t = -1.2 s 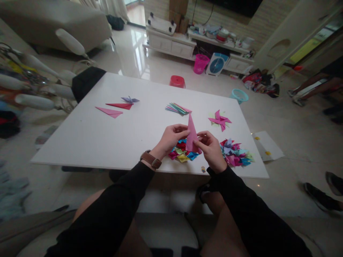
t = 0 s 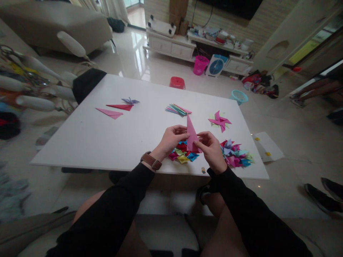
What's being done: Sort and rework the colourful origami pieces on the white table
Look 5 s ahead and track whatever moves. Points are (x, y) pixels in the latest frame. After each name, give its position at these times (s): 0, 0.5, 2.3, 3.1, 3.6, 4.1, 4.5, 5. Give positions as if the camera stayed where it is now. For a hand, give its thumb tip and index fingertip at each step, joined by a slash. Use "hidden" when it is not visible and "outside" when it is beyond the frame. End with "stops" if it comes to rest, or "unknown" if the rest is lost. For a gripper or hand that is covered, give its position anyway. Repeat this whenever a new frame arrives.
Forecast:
pink folded paper plane: (191, 137) (184, 131) (184, 108) stops
pink folded paper plane: (111, 114) (111, 114) hidden (106, 117) (156, 127) (195, 135) (202, 136) (202, 138)
left hand: (191, 135)/(188, 131) (183, 131)/(177, 126) (139, 108)/(139, 104) (138, 108)/(138, 103) (161, 120)/(156, 114) (191, 128)/(190, 130) stops
right hand: (193, 141)/(197, 136) (187, 143)/(183, 141) unknown

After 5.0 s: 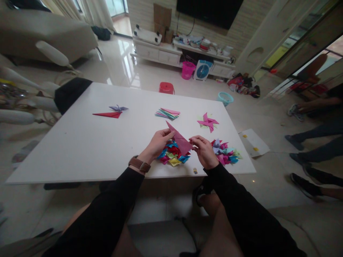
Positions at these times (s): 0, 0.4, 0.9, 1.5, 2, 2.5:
left hand: (178, 132)/(178, 134) (181, 136)/(181, 139) stops
right hand: (191, 139)/(190, 141) (183, 143)/(183, 144) (183, 143)/(183, 145) (183, 141)/(183, 144) stops

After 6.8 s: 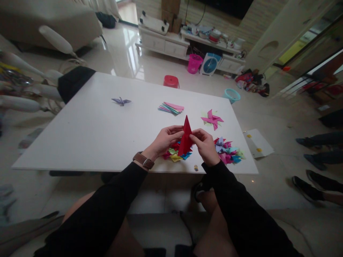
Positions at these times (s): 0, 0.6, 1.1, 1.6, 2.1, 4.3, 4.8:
red folded paper plane: (186, 138) (185, 139) (184, 138) (183, 140) (178, 135) (180, 106) (180, 106)
lavender paper crane: (121, 102) (121, 102) (121, 102) (121, 102) (121, 102) (138, 101) (189, 122)
left hand: (185, 132)/(185, 128) (180, 131)/(180, 129) (181, 131)/(180, 130) (181, 130)/(181, 131) (174, 128)/(166, 125) (149, 110)/(147, 105) (185, 130)/(181, 127)
right hand: (188, 135)/(191, 136) (194, 132)/(196, 133) (191, 134)/(193, 135) (182, 141)/(187, 136) (185, 140)/(188, 136) (179, 148)/(179, 152) (197, 135)/(196, 136)

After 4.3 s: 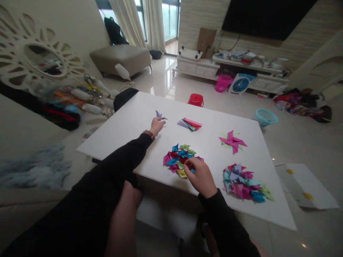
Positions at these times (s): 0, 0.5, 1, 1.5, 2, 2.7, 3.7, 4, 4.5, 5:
lavender paper crane: (160, 116) (197, 141) (202, 148) (202, 152) (201, 151) (201, 157) (201, 158) (201, 154) (202, 153) (199, 153)
left hand: (168, 124)/(167, 119) (194, 147)/(191, 144) (199, 150)/(195, 143) (200, 154)/(196, 145) (200, 152)/(200, 148) (200, 157)/(199, 153) (200, 157)/(197, 151) (201, 158)/(201, 152) (200, 158)/(203, 151) (202, 157)/(199, 151)
right hand: (185, 165)/(185, 168) (206, 156)/(205, 156) (202, 155)/(206, 143) (202, 157)/(203, 153) (203, 158)/(205, 152) (208, 151)/(207, 154) (208, 152)/(207, 154) (208, 152)/(209, 152) (207, 152)/(207, 153) (204, 152)/(206, 155)

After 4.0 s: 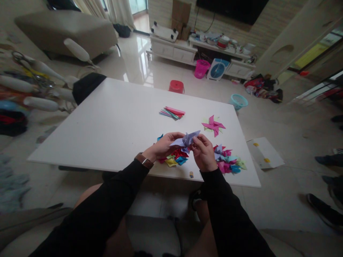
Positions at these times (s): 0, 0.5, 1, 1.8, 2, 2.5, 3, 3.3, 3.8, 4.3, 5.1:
lavender paper crane: (186, 140) (187, 140) (184, 140) (184, 140) (182, 141) (183, 143) (184, 135) (186, 136) (188, 138) (215, 136) (219, 153)
left hand: (186, 145)/(186, 139) (185, 145)/(188, 138) (187, 144)/(184, 138) (184, 141)/(185, 136) (184, 142)/(185, 138) (185, 144)/(185, 139) (184, 138)/(180, 133) (185, 138)/(181, 135) (185, 140)/(183, 136) (181, 138)/(178, 133) (173, 132)/(171, 132)
right hand: (193, 138)/(193, 138) (192, 138)/(192, 139) (189, 138)/(191, 141) (191, 137)/(193, 136) (189, 138)/(191, 136) (190, 137)/(191, 136) (192, 139)/(195, 135) (190, 139)/(192, 139) (190, 139)/(190, 140) (217, 139)/(216, 140) (236, 146)/(235, 144)

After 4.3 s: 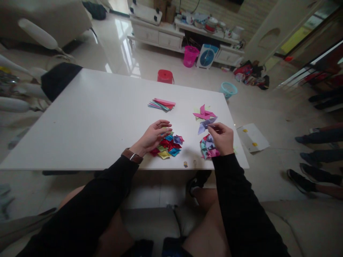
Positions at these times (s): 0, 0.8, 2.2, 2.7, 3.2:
red folded paper plane: (167, 104) (167, 104) (167, 104) (148, 101) (125, 96)
lavender paper crane: (206, 125) (210, 141) stops
bunch of colourful paper planes: (162, 105) (162, 105) (162, 105) (155, 104) (123, 104)
heap of small colourful origami pieces: (167, 146) (167, 146) hidden (95, 122) (95, 122)
left hand: (171, 130)/(169, 124) (163, 123)/(161, 124) (115, 121)/(118, 118) (113, 119)/(115, 115) (126, 118)/(127, 114)
right hand: (207, 128)/(207, 128) (226, 133)/(226, 131) unknown

